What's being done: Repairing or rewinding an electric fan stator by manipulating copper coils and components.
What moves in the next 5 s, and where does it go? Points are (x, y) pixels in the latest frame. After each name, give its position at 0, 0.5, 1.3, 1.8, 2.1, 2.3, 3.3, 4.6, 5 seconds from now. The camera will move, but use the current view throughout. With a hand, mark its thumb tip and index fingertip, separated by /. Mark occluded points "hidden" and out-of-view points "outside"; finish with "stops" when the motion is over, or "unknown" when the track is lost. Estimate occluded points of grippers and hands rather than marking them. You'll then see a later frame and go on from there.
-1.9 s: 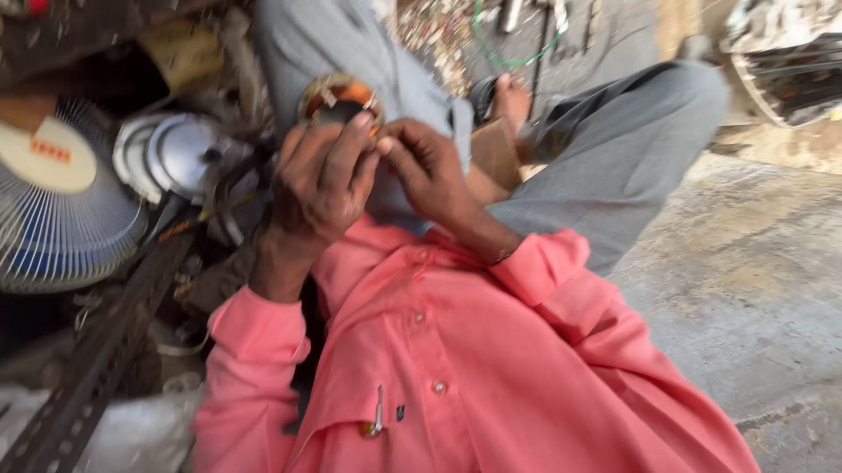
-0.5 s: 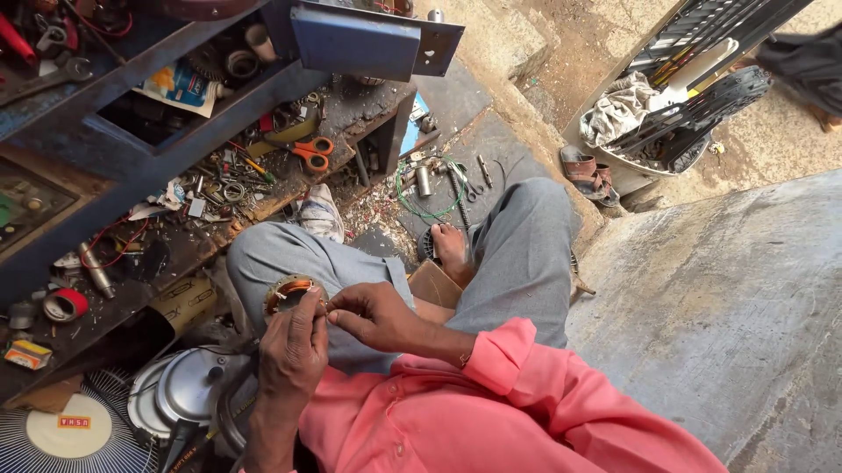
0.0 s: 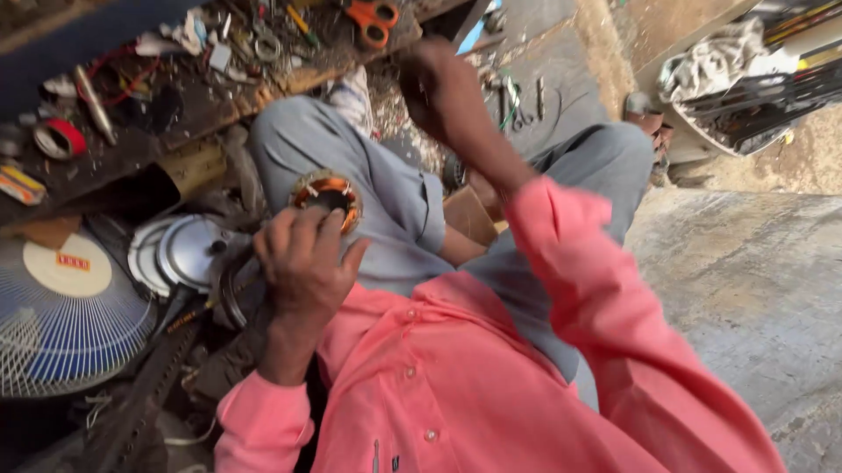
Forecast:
fan stator with copper coils: (326, 205) (330, 177) (345, 183) (362, 190) (358, 194) (362, 197) (333, 190) (334, 202) (347, 205)
orange-handled scissors: (366, 18) (377, 106) (394, 240) (368, 256) (367, 262) (373, 256) hidden hidden hidden
left hand: (363, 240)/(340, 216) (362, 208)/(354, 200) (362, 210)/(359, 198) (379, 229)/(378, 219) (383, 236)/(382, 227) (387, 237)/(388, 221) (347, 230)/(329, 209) (356, 219)/(342, 205) (355, 221)/(339, 207)

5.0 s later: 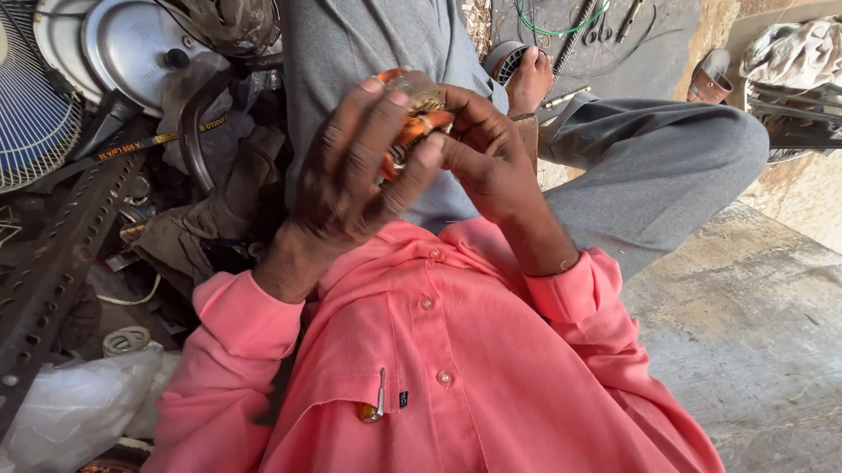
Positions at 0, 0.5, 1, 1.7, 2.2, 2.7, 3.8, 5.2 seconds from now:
fan stator with copper coils: (408, 121) (447, 144) (464, 200) (468, 189) (500, 218) (484, 200) (407, 187) (417, 181)
left hand: (413, 146)/(425, 139) (399, 174)/(389, 107) (432, 183)/(433, 167) (425, 168)/(432, 163) (457, 258)/(475, 224) (492, 258)/(494, 229) (408, 224)/(388, 202) (374, 194)/(371, 181)
right hand: (428, 148)/(424, 99) (455, 157)/(440, 122) (458, 184)/(451, 129) (461, 176)/(452, 131) (500, 225)/(458, 146) (480, 189)/(439, 142) (416, 223)/(404, 197) (425, 208)/(423, 189)

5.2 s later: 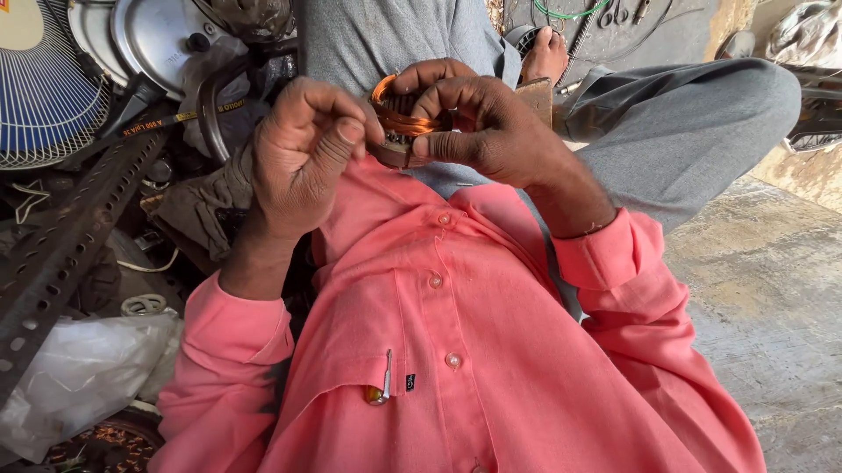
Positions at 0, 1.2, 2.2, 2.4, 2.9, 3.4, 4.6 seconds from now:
left hand: (356, 125)/(354, 116) (350, 225)/(335, 212) (388, 211)/(359, 191) (396, 178)/(378, 144) (397, 163)/(400, 139) (398, 164)/(391, 156) (401, 166)/(414, 135)
right hand: (415, 151)/(412, 131) (412, 166)/(413, 150) (436, 169)/(412, 141) (422, 168)/(413, 145) (444, 165)/(410, 143) (428, 162)/(412, 139) (414, 170)/(415, 142)

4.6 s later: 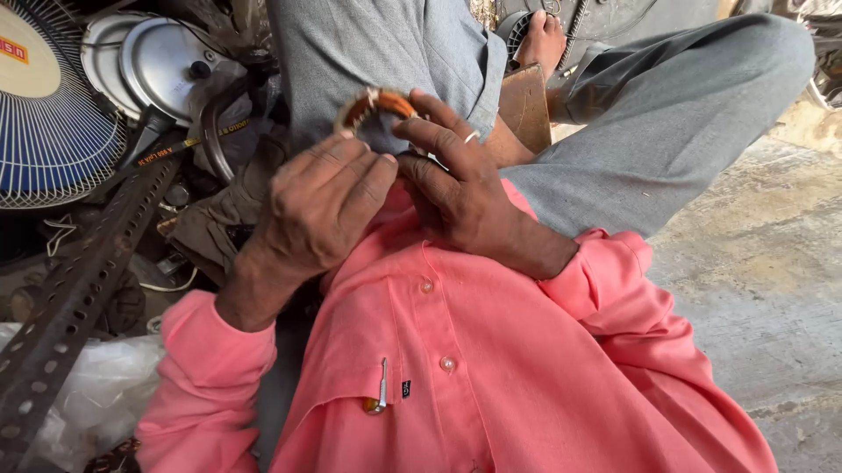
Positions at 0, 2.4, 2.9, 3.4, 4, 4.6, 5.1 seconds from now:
fan stator with copper coils: (382, 129) (260, 35) stops
long white binding thread: (281, 327) (281, 327) (281, 327) (281, 327) (293, 312) (307, 294) (293, 264)

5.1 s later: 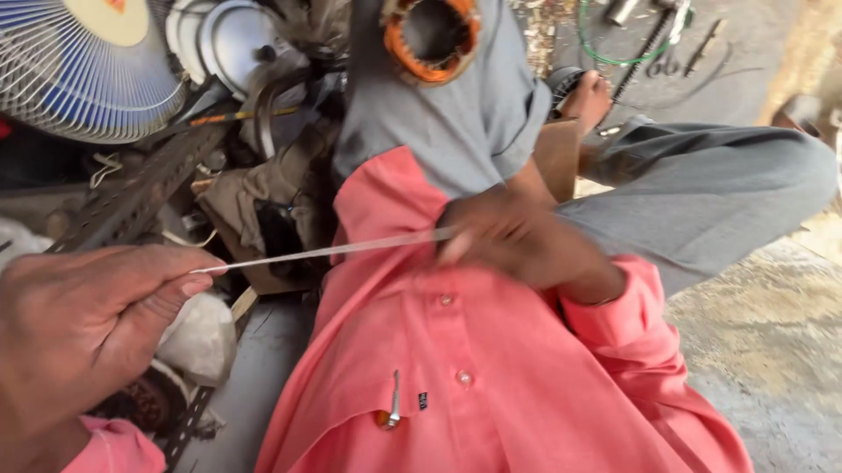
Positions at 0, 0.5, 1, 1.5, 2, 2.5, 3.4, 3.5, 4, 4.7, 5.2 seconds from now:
fan stator with copper coils: (432, 35) (432, 35) (432, 35) (432, 35) (441, 31) (422, 32) (432, 29) (432, 30) (435, 20) (436, 22) (446, 17)
long white binding thread: (329, 250) (401, 212) (282, 331) (387, 282) (273, 272) (274, 253) (279, 252) (272, 258) (287, 269) (306, 269) (301, 299)
left hand: (201, 275)/(212, 256) (345, 242)/(334, 223) (395, 188)/(396, 165) (296, 118)/(280, 97) (430, 93)/(397, 79) (415, 112)/(430, 51) (413, 75)/(410, 58) (418, 83)/(406, 71) (392, 89)/(377, 69) (410, 90)/(396, 88) (425, 23)/(419, 5)
right hand: (456, 250)/(449, 252) (488, 116)/(465, 124) (564, 126)/(571, 104) (799, 121)/outside (447, 67)/(435, 18) (452, 49)/(454, 6) (447, 71)/(445, 52) (451, 84)/(438, 73) (440, 81)/(443, 55) (444, 80)/(437, 60) (442, 87)/(446, 56)

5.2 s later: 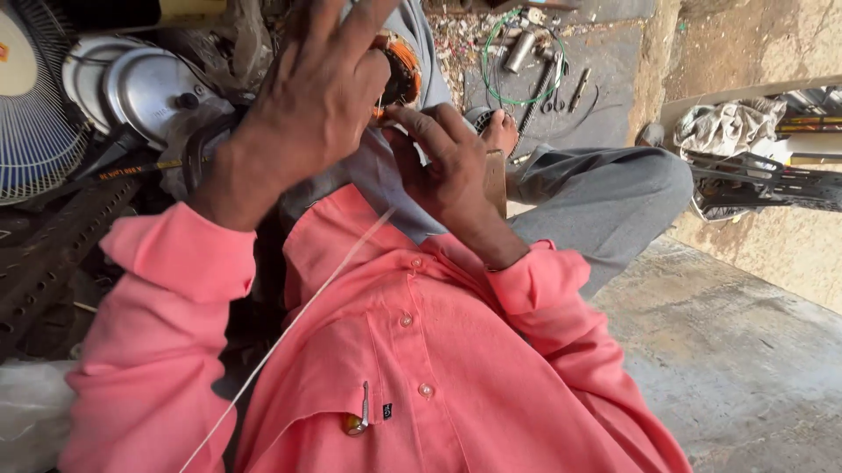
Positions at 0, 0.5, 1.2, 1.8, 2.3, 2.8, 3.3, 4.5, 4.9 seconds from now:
long white binding thread: (289, 327) (289, 327) (291, 320) (301, 320) (289, 307) (297, 310) (295, 314) (301, 309) (297, 304)
left hand: (373, 81)/(366, 67) (370, 82)/(357, 85) (368, 139)/(357, 132) (365, 141)/(356, 137) (381, 152)/(387, 141) (406, 121)/(398, 113) (403, 123)/(421, 84) (400, 145)/(396, 128) (397, 118)/(405, 100)
right hand: (390, 133)/(392, 107) (374, 140)/(374, 109) (382, 145)/(380, 130) (389, 151)/(378, 124) (396, 144)/(391, 139) (393, 141)/(397, 129) (398, 137)/(402, 128) (392, 150)/(391, 132) (402, 137)/(397, 129)

